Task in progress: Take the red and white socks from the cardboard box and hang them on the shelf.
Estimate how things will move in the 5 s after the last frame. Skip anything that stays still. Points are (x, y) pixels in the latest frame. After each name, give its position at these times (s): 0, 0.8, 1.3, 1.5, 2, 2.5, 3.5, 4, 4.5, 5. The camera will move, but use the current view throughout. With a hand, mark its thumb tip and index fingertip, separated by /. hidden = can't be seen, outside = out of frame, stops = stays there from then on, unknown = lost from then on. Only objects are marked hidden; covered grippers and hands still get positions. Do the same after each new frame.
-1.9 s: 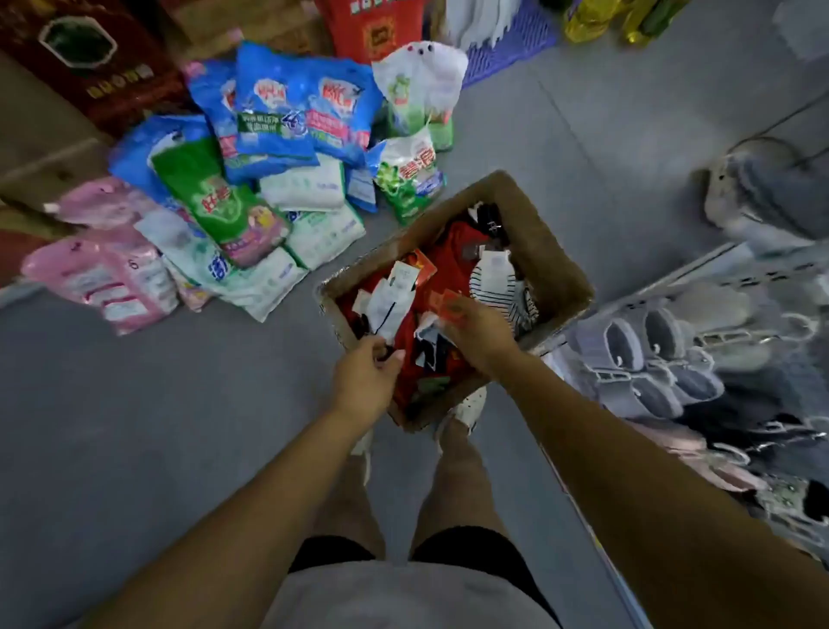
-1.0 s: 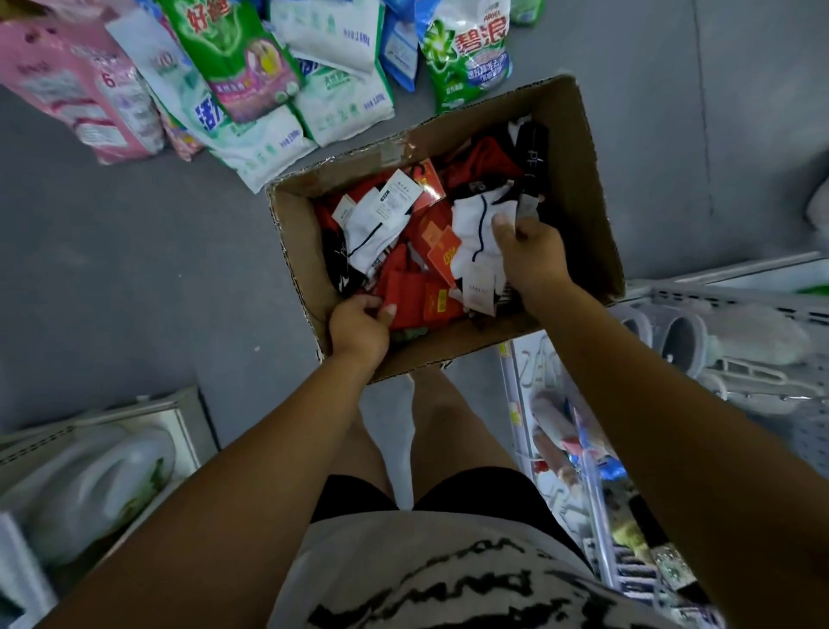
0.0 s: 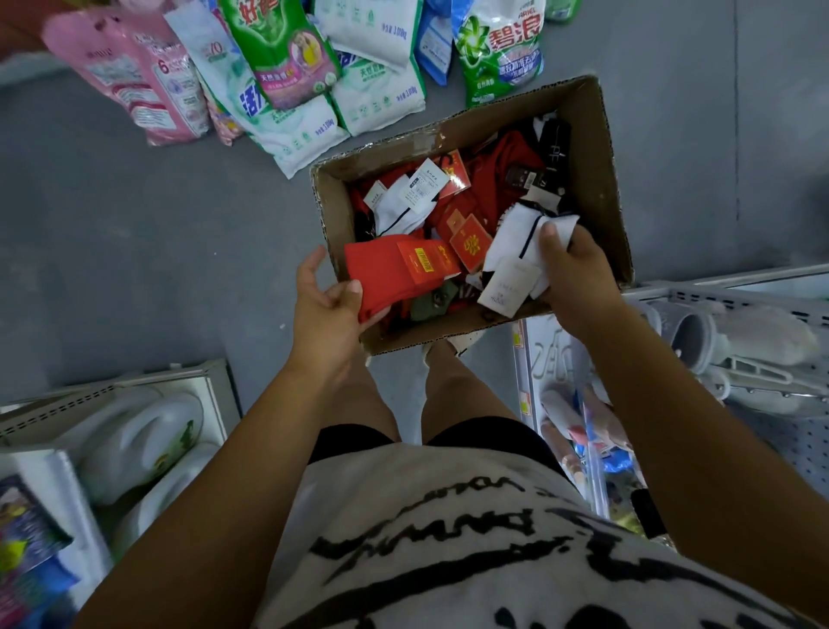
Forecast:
white socks with black trim: (523, 253) (446, 388) outside outside outside outside outside outside hidden hidden
plain red socks with red card: (395, 270) (348, 294) outside outside outside outside hidden hidden hidden hidden
left hand: (356, 282)/(325, 253) (318, 301)/(332, 271) outside outside outside outside unknown
right hand: (544, 223)/(540, 228) (489, 382)/(519, 351) outside outside outside outside unknown

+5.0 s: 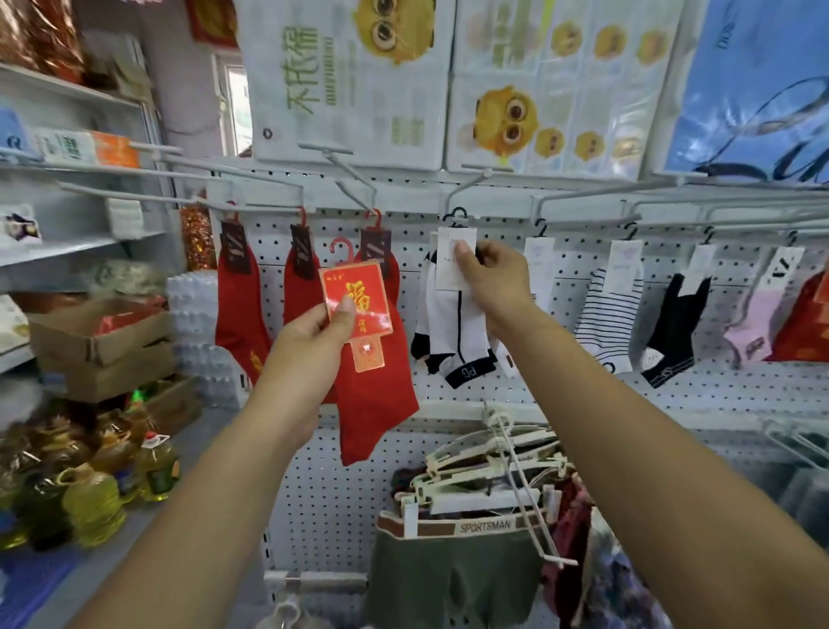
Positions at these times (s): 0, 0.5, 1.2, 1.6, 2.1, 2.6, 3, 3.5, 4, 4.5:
plain red socks with red card: (369, 363) (429, 396) outside outside outside outside outside outside outside hidden
left hand: (351, 296)/(370, 301) (420, 331)/(436, 339) outside outside outside outside outside outside outside unknown
right hand: (461, 246)/(458, 259) (497, 316)/(492, 324) outside outside outside outside outside outside outside outside

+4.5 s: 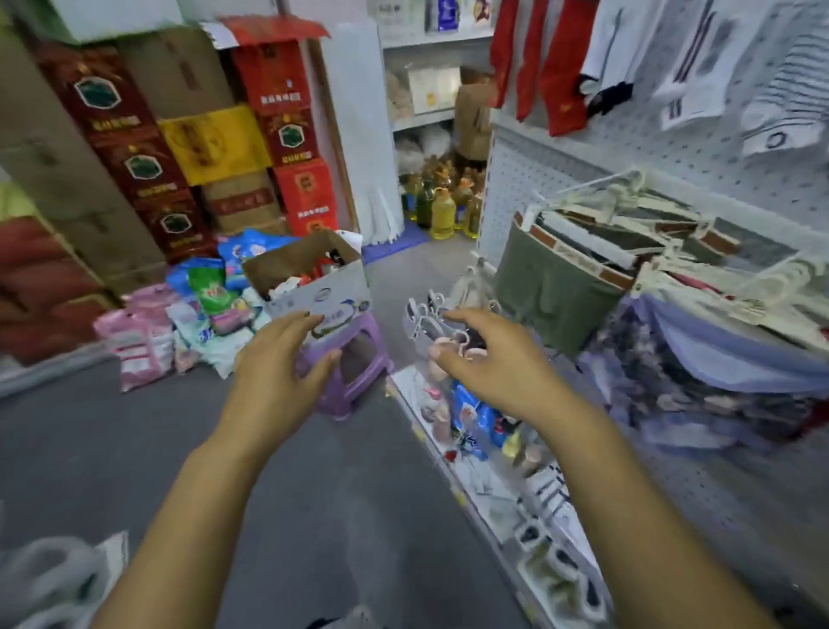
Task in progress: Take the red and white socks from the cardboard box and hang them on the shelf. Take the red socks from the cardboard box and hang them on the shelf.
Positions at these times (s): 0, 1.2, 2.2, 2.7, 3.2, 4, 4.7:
red socks with orange dot: hidden (286, 243) (300, 278) (278, 248) (270, 270) (264, 256) (260, 189)
red socks with gold character: hidden (302, 281) (302, 281) (302, 281) (301, 281) (307, 274) (311, 215)
left hand: (333, 360)/(319, 324) (257, 287)/(248, 286) (255, 285)/(253, 293) (283, 260)/(290, 271) (273, 275)/(274, 285) (269, 262)/(268, 269) (265, 209)/(270, 201)
right hand: (431, 351)/(440, 315) (306, 267)/(310, 263) (308, 286)/(316, 290) (296, 258)/(295, 261) (298, 264)/(303, 273) (311, 259)/(314, 261) (324, 195)/(337, 196)

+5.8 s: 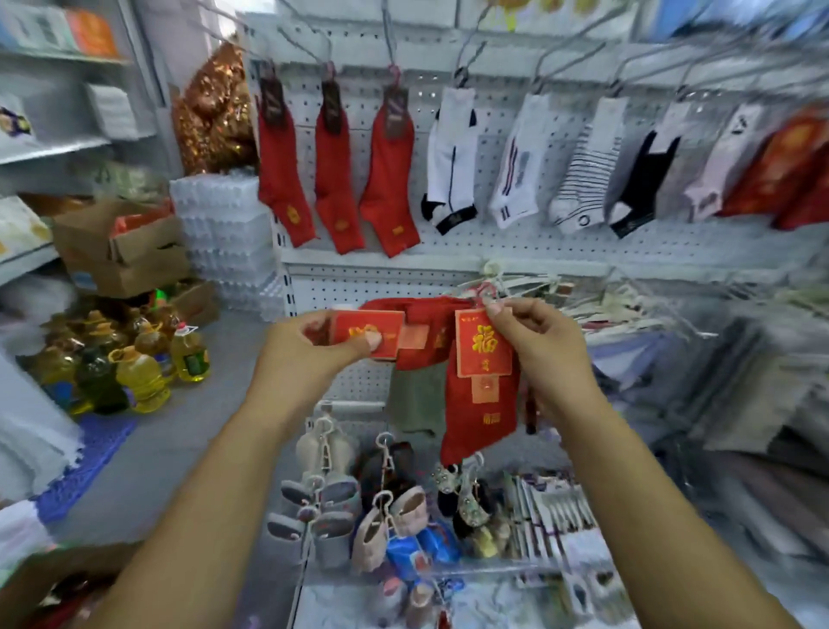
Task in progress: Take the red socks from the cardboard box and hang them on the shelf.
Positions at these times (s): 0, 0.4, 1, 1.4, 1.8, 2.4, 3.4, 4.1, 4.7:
red socks with orange dot: (404, 333) (614, 315) (775, 268) outside outside outside outside outside outside
red socks with gold character: (482, 385) (709, 363) outside outside outside (828, 246) (808, 156) stops
left hand: (378, 338)/(367, 324) (598, 255)/(595, 267) (775, 229)/(779, 242) (803, 226)/(812, 238) outside (812, 210)/(794, 208) (782, 186)/(784, 194) outside outside
right hand: (488, 303)/(487, 308) (737, 265)/(716, 280) outside outside outside outside outside outside outside

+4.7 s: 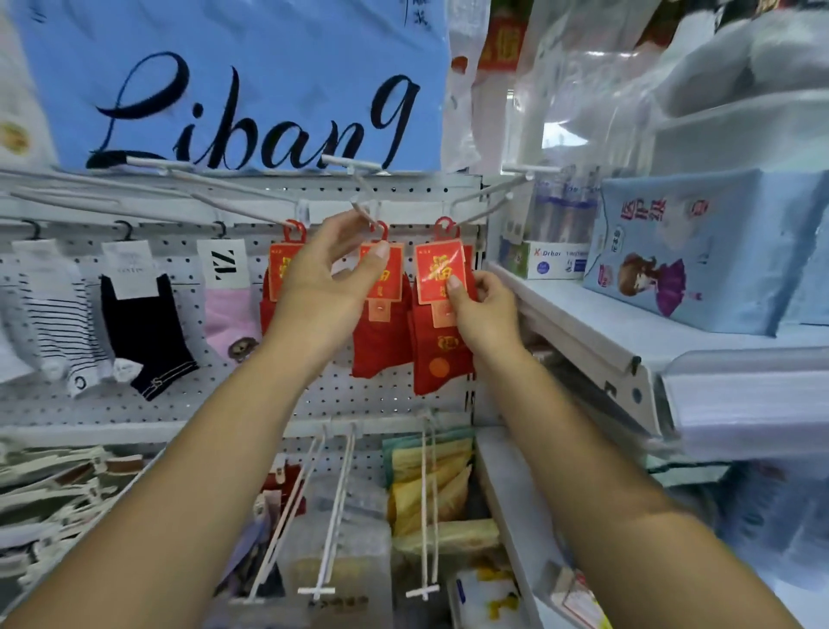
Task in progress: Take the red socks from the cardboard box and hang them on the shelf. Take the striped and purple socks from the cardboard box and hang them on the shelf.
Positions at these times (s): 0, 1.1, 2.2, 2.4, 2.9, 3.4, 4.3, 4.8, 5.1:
red socks with orange dot: (442, 318) (443, 318) (102, 490) stops
left hand: (385, 244)/(368, 207) (386, 262)/(374, 211) outside outside unknown
right hand: (457, 272)/(455, 272) (461, 279)/(461, 284) outside/(74, 505) outside outside outside outside outside outside

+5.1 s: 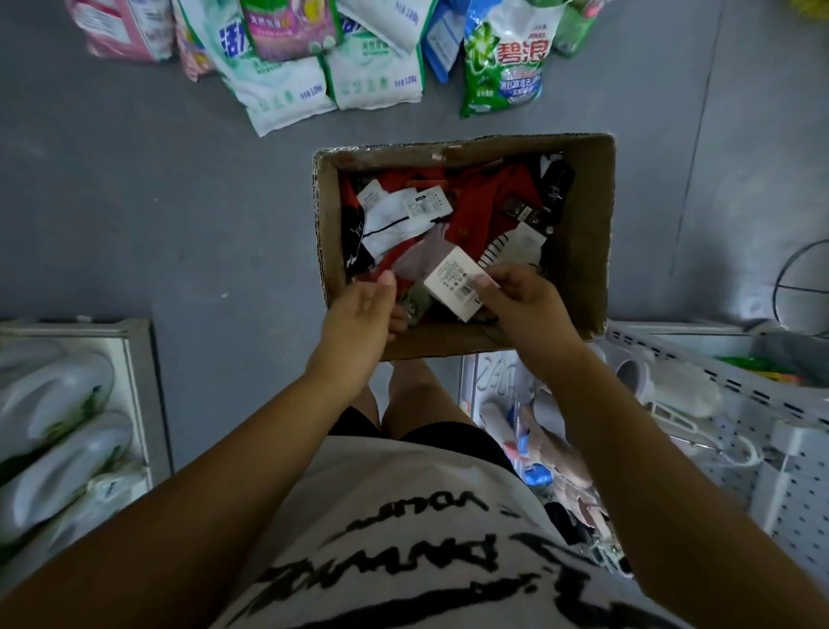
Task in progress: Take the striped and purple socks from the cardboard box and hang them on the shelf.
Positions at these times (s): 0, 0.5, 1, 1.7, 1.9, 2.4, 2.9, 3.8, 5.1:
purple socks with white card: (440, 268) (382, 288) (383, 290) (466, 284) (496, 367) outside outside outside hidden
black-and-white striped socks: (514, 249) (495, 274) (484, 272) (572, 316) (587, 407) outside outside outside hidden
left hand: (385, 271)/(395, 296) (386, 287)/(391, 288) (391, 296)/(390, 282) (459, 334)/(473, 266) (459, 431)/(517, 329) outside outside outside unknown
right hand: (477, 278)/(473, 281) (516, 252)/(532, 258) (517, 257)/(519, 256) (646, 337)/(621, 325) (641, 464)/(626, 454) outside outside outside unknown

